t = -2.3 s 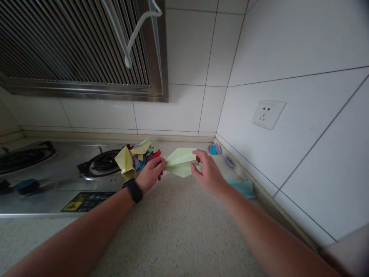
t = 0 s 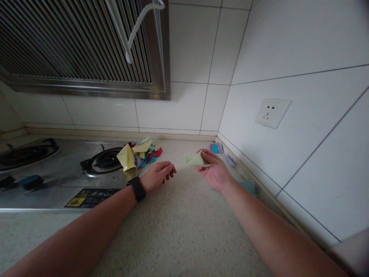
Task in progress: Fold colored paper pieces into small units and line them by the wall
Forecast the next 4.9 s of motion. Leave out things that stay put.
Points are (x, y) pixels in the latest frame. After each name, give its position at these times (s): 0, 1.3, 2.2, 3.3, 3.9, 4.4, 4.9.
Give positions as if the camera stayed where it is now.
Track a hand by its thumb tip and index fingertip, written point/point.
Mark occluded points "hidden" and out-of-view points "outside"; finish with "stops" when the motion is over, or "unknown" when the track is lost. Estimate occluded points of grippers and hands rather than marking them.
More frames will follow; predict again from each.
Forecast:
light green paper airplane: (195, 160) (191, 163) (187, 161) stops
right hand: (203, 153)/(201, 153) (200, 154)/(197, 155) (200, 155)/(199, 153) (200, 160)/(198, 152) stops

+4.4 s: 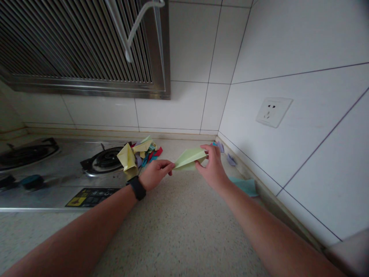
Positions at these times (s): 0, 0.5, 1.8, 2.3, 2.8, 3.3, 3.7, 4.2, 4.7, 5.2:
left hand: (175, 164)/(172, 175) (173, 162)/(171, 172) (170, 159)/(171, 165) (171, 159)/(171, 165) (170, 160)/(171, 165) (170, 159)/(171, 164) (169, 158)/(170, 158) (168, 157)/(169, 158) (162, 155)/(167, 154) (166, 156)/(167, 161)
right hand: (198, 162)/(201, 148) (199, 160)/(200, 150) (199, 159)/(199, 150) (199, 159)/(200, 149) (201, 158)/(201, 148) (203, 156)/(200, 149) (205, 156)/(198, 150) (204, 157)/(197, 150) (201, 155)/(196, 150) (198, 155)/(196, 156)

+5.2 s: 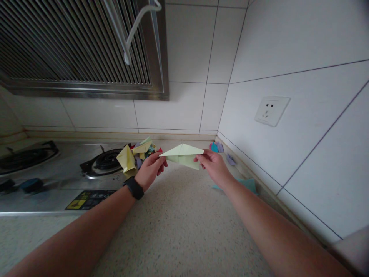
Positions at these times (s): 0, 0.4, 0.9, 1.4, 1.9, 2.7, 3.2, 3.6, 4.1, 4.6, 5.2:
right hand: (197, 156)/(196, 156) (199, 154)/(198, 157) (198, 154)/(198, 160) (198, 155)/(197, 157) (196, 157)/(196, 158) (190, 166)/(189, 164) (192, 161)/(189, 160) (194, 158)/(195, 164) (195, 158)/(197, 165) (195, 158)/(196, 162) (201, 156)/(197, 153)

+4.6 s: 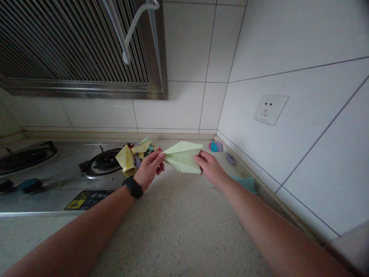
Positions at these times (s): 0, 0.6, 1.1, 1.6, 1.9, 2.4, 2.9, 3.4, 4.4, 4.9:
light green paper airplane: (183, 157) (187, 157) (189, 156) (195, 163) (198, 171) (198, 170) (198, 170) (206, 171) (230, 176) (231, 179)
left hand: (164, 154)/(167, 156) (168, 158)/(170, 157) (169, 160)/(171, 158) (173, 166)/(176, 165) (175, 171)/(180, 169) (175, 172)/(179, 171) (177, 173)/(181, 172) (182, 180)/(187, 177) (182, 189)/(185, 190) (183, 190)/(185, 191)
right hand: (194, 157)/(195, 162) (200, 156)/(196, 152) (206, 152)/(203, 151) (206, 160)/(205, 161) (216, 169)/(213, 170) (216, 173)/(212, 170) (215, 170)/(211, 165) (222, 167)/(220, 163) (244, 166)/(239, 163) (248, 170)/(243, 167)

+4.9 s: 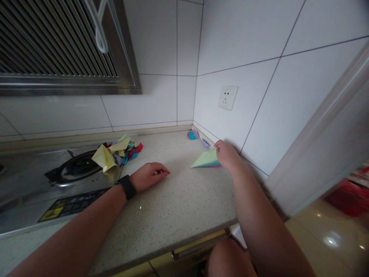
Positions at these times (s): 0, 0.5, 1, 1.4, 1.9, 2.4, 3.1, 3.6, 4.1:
light green paper airplane: (207, 158) (207, 162) (203, 165) (204, 165) (203, 165) (205, 157) stops
left hand: (167, 174)/(170, 175) (167, 175)/(169, 176) (167, 174)/(169, 176) (167, 175)/(169, 176) (167, 175)/(169, 176) (166, 175)/(169, 175) (159, 169)/(160, 170) (130, 159)/(123, 153) (125, 156)/(123, 156)
right hand: (218, 148)/(214, 147) (219, 147)/(213, 143) (203, 161)/(202, 162) (205, 160)/(205, 161) (207, 163)/(205, 164) (201, 156)/(200, 157) (164, 166)/(162, 164) (164, 168)/(160, 168) (165, 168)/(162, 170)

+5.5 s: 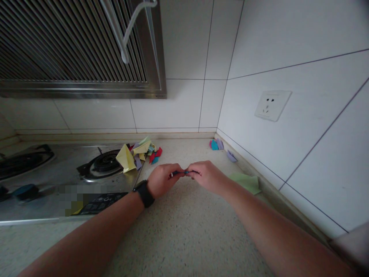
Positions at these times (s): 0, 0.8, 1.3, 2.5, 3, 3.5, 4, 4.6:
left hand: (183, 174)/(184, 176) (181, 175)/(184, 178) (182, 176)/(182, 173) (183, 174)/(180, 176) (184, 176)/(179, 178) (182, 172)/(185, 173) (181, 171)/(180, 171) (184, 176)/(177, 175)

